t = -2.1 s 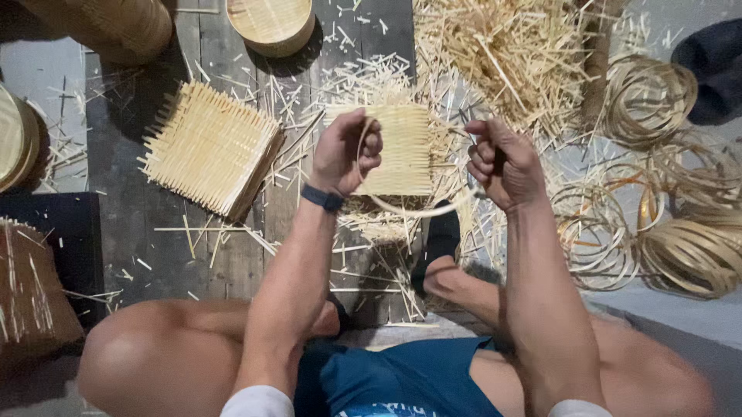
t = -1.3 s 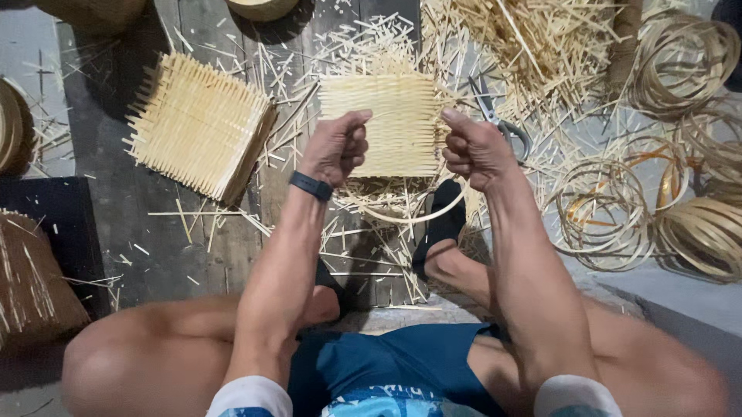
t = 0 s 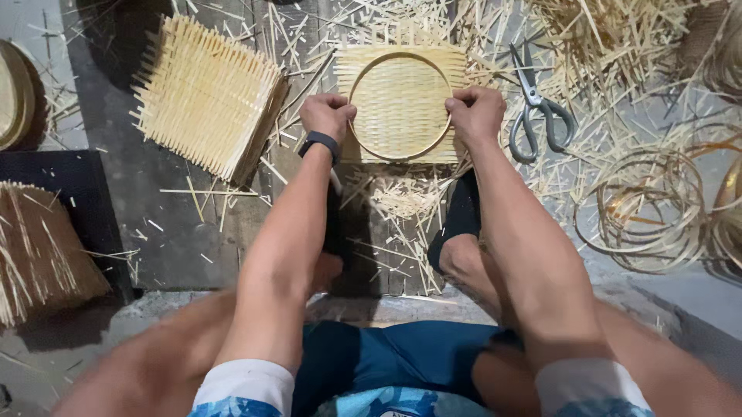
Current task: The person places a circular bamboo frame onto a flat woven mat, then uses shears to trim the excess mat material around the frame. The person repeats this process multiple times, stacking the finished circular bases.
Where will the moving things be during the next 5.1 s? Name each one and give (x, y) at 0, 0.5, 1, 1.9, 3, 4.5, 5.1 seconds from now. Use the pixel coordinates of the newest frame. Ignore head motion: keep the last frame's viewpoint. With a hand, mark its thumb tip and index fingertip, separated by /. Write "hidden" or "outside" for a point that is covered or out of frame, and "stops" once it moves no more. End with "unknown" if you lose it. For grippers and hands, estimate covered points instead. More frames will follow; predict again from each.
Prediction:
circular bamboo frame: (400, 105) (401, 111) (398, 113) (398, 112) (403, 147) (412, 129) (407, 134)
woven bamboo mat: (400, 104) (400, 104) (400, 104) (393, 96) (415, 176) (422, 118) (417, 122)
metal shears: (537, 107) (537, 107) (537, 107) (537, 107) (520, 114) (470, 133) (482, 126)
round wooden mold: hidden hidden hidden hidden (402, 145) (413, 131) (408, 134)
left hand: (351, 110)/(344, 104) (354, 114)/(345, 109) (343, 110)/(333, 112) (387, 55)/(387, 63) (390, 192)/(396, 176) (426, 162)/(416, 101) (429, 161)/(407, 102)
right hand: (450, 101)/(455, 96) (447, 109)/(453, 106) (445, 101)/(453, 90) (407, 52)/(405, 55) (513, 152)/(532, 137) (472, 146)/(495, 139) (484, 139)/(505, 124)

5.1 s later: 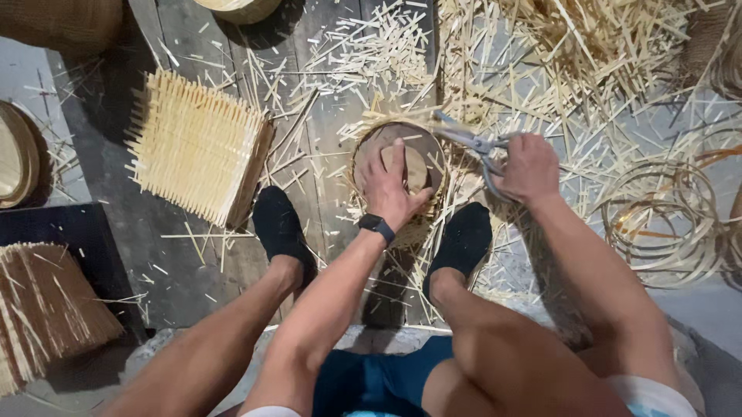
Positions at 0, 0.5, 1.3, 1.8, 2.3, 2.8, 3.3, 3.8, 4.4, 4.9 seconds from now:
metal shears: (483, 148) (473, 147) (466, 146) (468, 148) (454, 142) (453, 142) (450, 141) (448, 141) (495, 135) (551, 122)
round wooden mold: (400, 167) (398, 166) (394, 170) (396, 174) (387, 168) (393, 170) (400, 173) (399, 175) (397, 174) (404, 183)
left hand: (425, 192)/(396, 136) (419, 192)/(394, 139) (425, 193)/(395, 146) (404, 205)/(417, 158) (411, 186)/(363, 144) (412, 195)/(389, 143) (408, 208)/(415, 152) (405, 215)/(424, 163) (410, 213)/(424, 163) (406, 127)/(397, 128)
right hand: (486, 162)/(509, 144) (481, 163)/(504, 146) (484, 156)/(501, 144) (480, 157)/(496, 141) (467, 162)/(489, 144) (467, 163)/(486, 138) (477, 153)/(485, 140) (469, 165)/(487, 139) (506, 144)/(506, 132) (444, 167)/(448, 160)

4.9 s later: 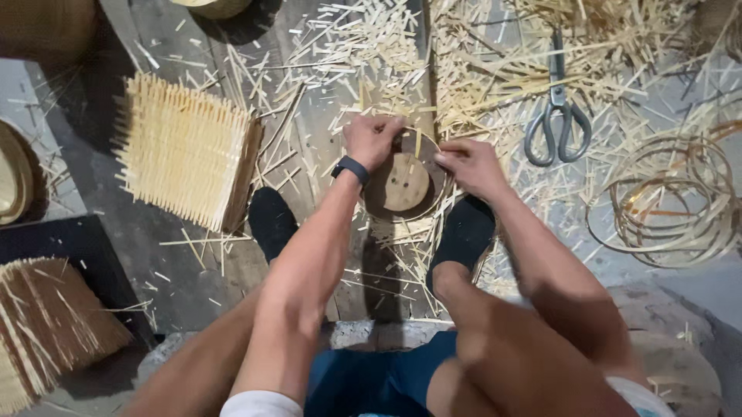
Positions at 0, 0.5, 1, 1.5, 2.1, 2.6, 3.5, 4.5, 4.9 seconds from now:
circular bamboo frame: (402, 174) (402, 174) (400, 179) (392, 165) (381, 157) (395, 165) (398, 170) (379, 167) (361, 143)
woven bamboo mat: hidden hidden hidden hidden hidden hidden hidden (377, 166) (362, 143)
metal shears: (558, 104) (558, 104) (558, 104) (558, 104) (551, 106) (525, 173) (511, 153) (502, 125) (502, 125)
round wooden mold: (401, 178) (403, 177) (402, 178) (395, 162) (388, 149) (397, 158) (395, 164) (417, 168) (541, 152)
left hand: (399, 120)/(392, 122) (367, 120)/(363, 113) (359, 170)/(350, 165) (376, 192)/(380, 188) (379, 189)/(371, 208) (402, 200)/(402, 207) (404, 206)/(404, 208) (336, 152)/(350, 160) (332, 178)/(336, 169)
right hand: (442, 159)/(446, 152) (438, 164)/(447, 165) (444, 170)/(444, 174) (431, 181)/(433, 184) (535, 153)/(565, 134) (511, 192)/(526, 168) (500, 175)/(518, 157) (419, 193)/(434, 145) (520, 157)/(575, 122)

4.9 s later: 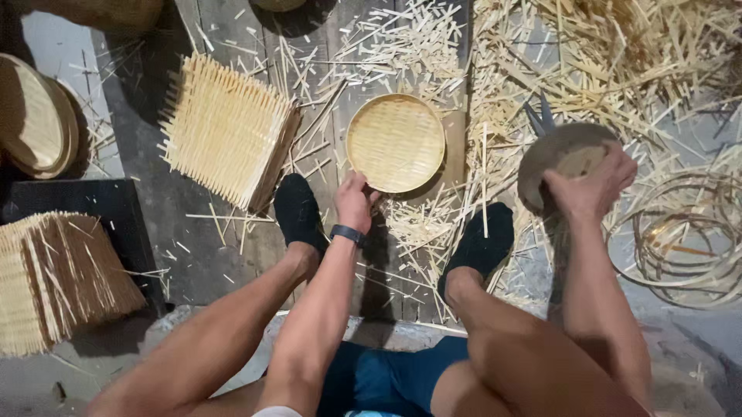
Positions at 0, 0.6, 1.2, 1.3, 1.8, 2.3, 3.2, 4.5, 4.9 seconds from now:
circular bamboo frame: (395, 142) (353, 33) outside outside outside outside hidden hidden hidden
woven bamboo mat: (395, 142) (354, 33) outside outside outside outside hidden hidden hidden
round wooden mold: (570, 169) (565, 187) (567, 184) (567, 185) (464, 154) (412, 154) hidden hidden hidden
woven bamboo mat: (227, 130) (227, 130) (227, 130) (227, 130) (227, 130) (219, 125) (408, 158) stops
left hand: (361, 174)/(365, 166) (327, 95)/(345, 81) (269, 0)/outside (270, 1)/outside (412, 138)/(411, 133) (271, 160)/(231, 134) (403, 221)/(413, 193) (366, 167)/(357, 156) (366, 166)/(356, 156)
right hand: (549, 172)/(608, 142) (544, 191)/(600, 166) (548, 191)/(606, 165) (548, 192)/(604, 164) (518, 150)/(494, 140) (466, 180)/(462, 177) (457, 167)/(464, 160) stops

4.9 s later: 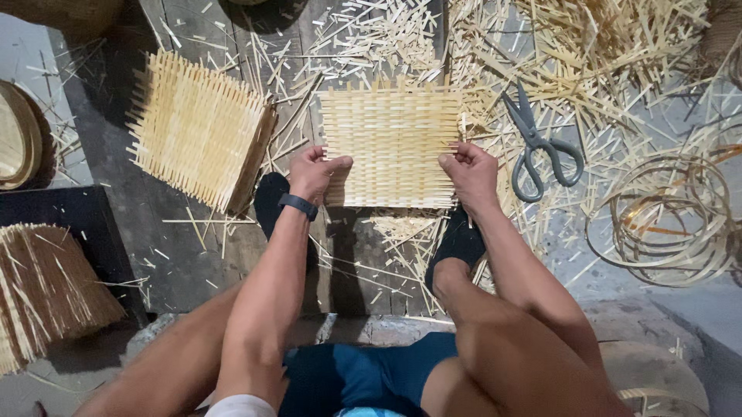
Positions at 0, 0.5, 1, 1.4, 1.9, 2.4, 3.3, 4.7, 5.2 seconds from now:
woven bamboo mat: (390, 146) (386, 147) (385, 147) (387, 147) (396, 147) (396, 147) (388, 150) (371, 215) (371, 215)
circular bamboo frame: hidden hidden hidden hidden hidden hidden hidden (506, 227) (441, 230)
left hand: (349, 160)/(338, 150) (346, 161)/(337, 152) (345, 161)/(333, 154) (334, 160)/(336, 154) (342, 164)/(339, 154) (341, 163)/(337, 154) (347, 163)/(338, 150) (428, 119)/(456, 125) (386, 153)/(372, 183)
right hand: (442, 158)/(447, 147) (440, 158)/(450, 149) (439, 157)/(452, 147) (441, 157)/(452, 148) (444, 158)/(458, 148) (440, 159)/(456, 148) (434, 162)/(448, 153) (560, 280)/(576, 262) (515, 161)/(538, 196)

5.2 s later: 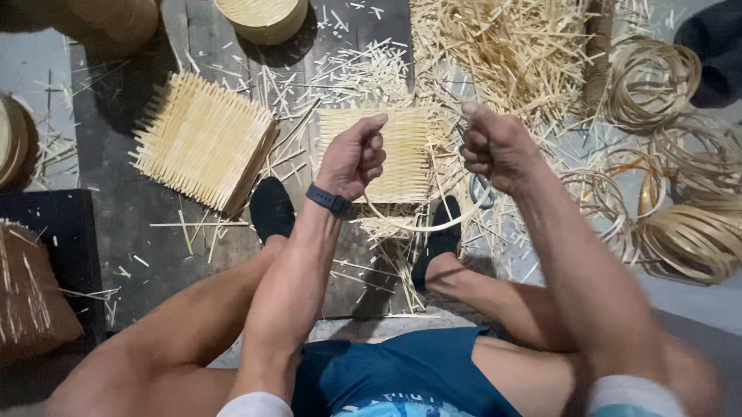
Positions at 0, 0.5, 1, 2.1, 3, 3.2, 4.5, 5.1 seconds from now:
woven bamboo mat: (388, 154) (388, 154) (388, 154) (388, 154) (388, 154) (373, 117) (397, 130) (413, 134)
circular bamboo frame: (423, 171) (402, 152) (374, 149) (377, 159) (381, 170) (381, 153) stops
left hand: (377, 116)/(368, 141) (338, 112)/(342, 138) (321, 129)/(328, 135) (336, 165)/(330, 159) (353, 144)/(350, 137) (374, 116)/(375, 114) (387, 138)/(382, 112) (397, 168)/(365, 138)
right hand: (469, 106)/(487, 131) (464, 106)/(468, 143) (427, 143)/(433, 134) (419, 153)/(422, 149) (401, 171)/(417, 150) (358, 205)/(361, 157) (519, 108)/(524, 104) (480, 188)/(491, 171)

